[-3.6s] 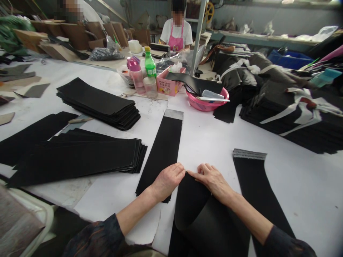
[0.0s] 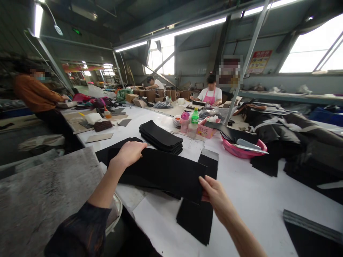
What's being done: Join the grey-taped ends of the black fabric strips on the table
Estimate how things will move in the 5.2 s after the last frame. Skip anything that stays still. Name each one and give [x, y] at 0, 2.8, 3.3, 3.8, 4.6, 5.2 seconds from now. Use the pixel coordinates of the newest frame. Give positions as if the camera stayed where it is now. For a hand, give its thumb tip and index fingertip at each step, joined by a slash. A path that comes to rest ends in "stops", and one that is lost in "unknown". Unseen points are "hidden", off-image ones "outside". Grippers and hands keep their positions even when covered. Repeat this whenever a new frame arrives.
joined black fabric strip: [163, 172] [139, 169] stops
black fabric strip with grey-taped end: [316, 241] [316, 241] [316, 241] [316, 241] outside outside
black fabric strip with grey-taped end: [198, 211] outside outside [245, 248] stops
left hand: [142, 154]/[145, 151] [232, 242]/[240, 239] outside unknown

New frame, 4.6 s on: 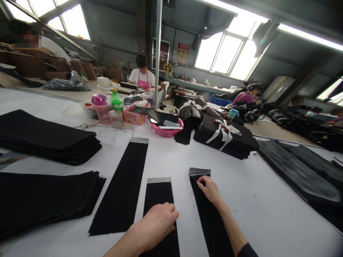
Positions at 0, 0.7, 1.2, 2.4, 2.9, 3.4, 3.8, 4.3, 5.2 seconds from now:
black fabric strip with grey-taped end: [211, 218] [226, 212] hidden [145, 253] [149, 229] [147, 211] [153, 205] [156, 200] [154, 199]
left hand: [172, 225]/[176, 221] [199, 194]/[199, 180] [213, 233]/[214, 205] outside/[185, 245] outside [150, 187]/[147, 196] [150, 185]/[145, 195] [149, 183]/[146, 192] [149, 181]/[147, 189]
right hand: [199, 182]/[199, 184] [231, 190]/[228, 190] unknown

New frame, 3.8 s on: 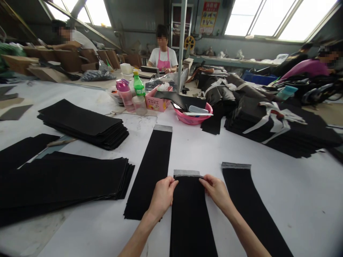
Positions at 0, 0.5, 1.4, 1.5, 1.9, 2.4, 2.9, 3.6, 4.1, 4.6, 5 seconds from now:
black fabric strip with grey-taped end: [191, 221] [190, 215] [190, 213] [190, 213] [190, 214] [189, 215] [190, 215] [190, 217] [191, 218] [191, 221] [191, 222]
left hand: [178, 180]/[173, 191] [177, 177]/[174, 186] [176, 175]/[174, 183] stops
right hand: [200, 179]/[204, 186] [201, 178]/[203, 185] [200, 177]/[202, 184] [199, 177]/[202, 184] [199, 177]/[202, 184] [200, 177]/[202, 183] [200, 176]/[202, 183] [200, 177]/[202, 184] [200, 177]/[202, 184] [200, 177]/[202, 183] [204, 176]/[207, 177]

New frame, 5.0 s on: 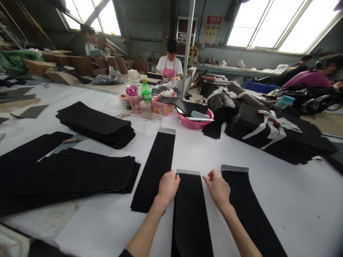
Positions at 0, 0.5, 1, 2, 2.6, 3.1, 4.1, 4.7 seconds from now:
left hand: [179, 175]/[176, 179] [177, 175]/[175, 175] [182, 183]/[186, 174] [182, 175]/[181, 177] [182, 174]/[185, 171] [183, 175]/[186, 172] [184, 177]/[188, 173] [184, 178]/[190, 173]
right hand: [204, 176]/[208, 178] [190, 185]/[184, 176] [194, 185]/[190, 176] [191, 174]/[189, 172] [191, 174]/[188, 171] [190, 174]/[189, 176] [191, 175]/[189, 176] [195, 175]/[192, 176]

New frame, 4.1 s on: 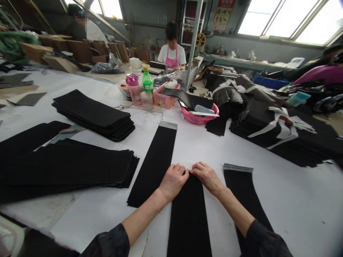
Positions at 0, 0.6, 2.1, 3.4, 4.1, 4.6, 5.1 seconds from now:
black fabric strip with grey-taped end: [189, 218] [190, 216] [189, 218] [190, 213] [192, 215] [191, 224] [196, 242]
left hand: [184, 175]/[189, 171] [184, 176]/[190, 171] [178, 173]/[180, 174] [176, 175]/[181, 171] [174, 175]/[180, 170] [172, 176]/[178, 177] [191, 186]/[189, 186]
right hand: [192, 173]/[190, 174] [196, 173]/[193, 174] [194, 175]/[183, 169] [194, 175]/[182, 168] [201, 175]/[194, 171] [191, 176]/[194, 174] [197, 183]/[199, 184]

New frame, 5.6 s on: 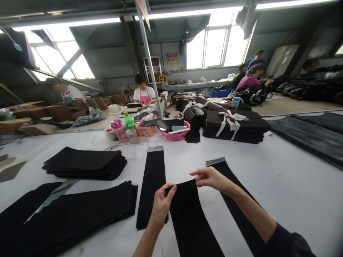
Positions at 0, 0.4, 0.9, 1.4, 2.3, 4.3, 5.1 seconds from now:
black fabric strip with grey-taped end: [192, 223] [192, 226] [193, 227] [192, 228] [190, 235] [188, 204] [192, 238]
left hand: [176, 187]/[177, 188] [176, 190]/[178, 188] [172, 191]/[174, 188] [173, 190]/[176, 184] [176, 192]/[179, 193] [184, 192]/[185, 196] [179, 196]/[183, 192]
right hand: [196, 185]/[190, 176] [191, 183]/[192, 187] [190, 184]/[192, 188] [183, 187]/[184, 190] [180, 191]/[178, 197] [189, 190]/[187, 194] [186, 191]/[183, 193]

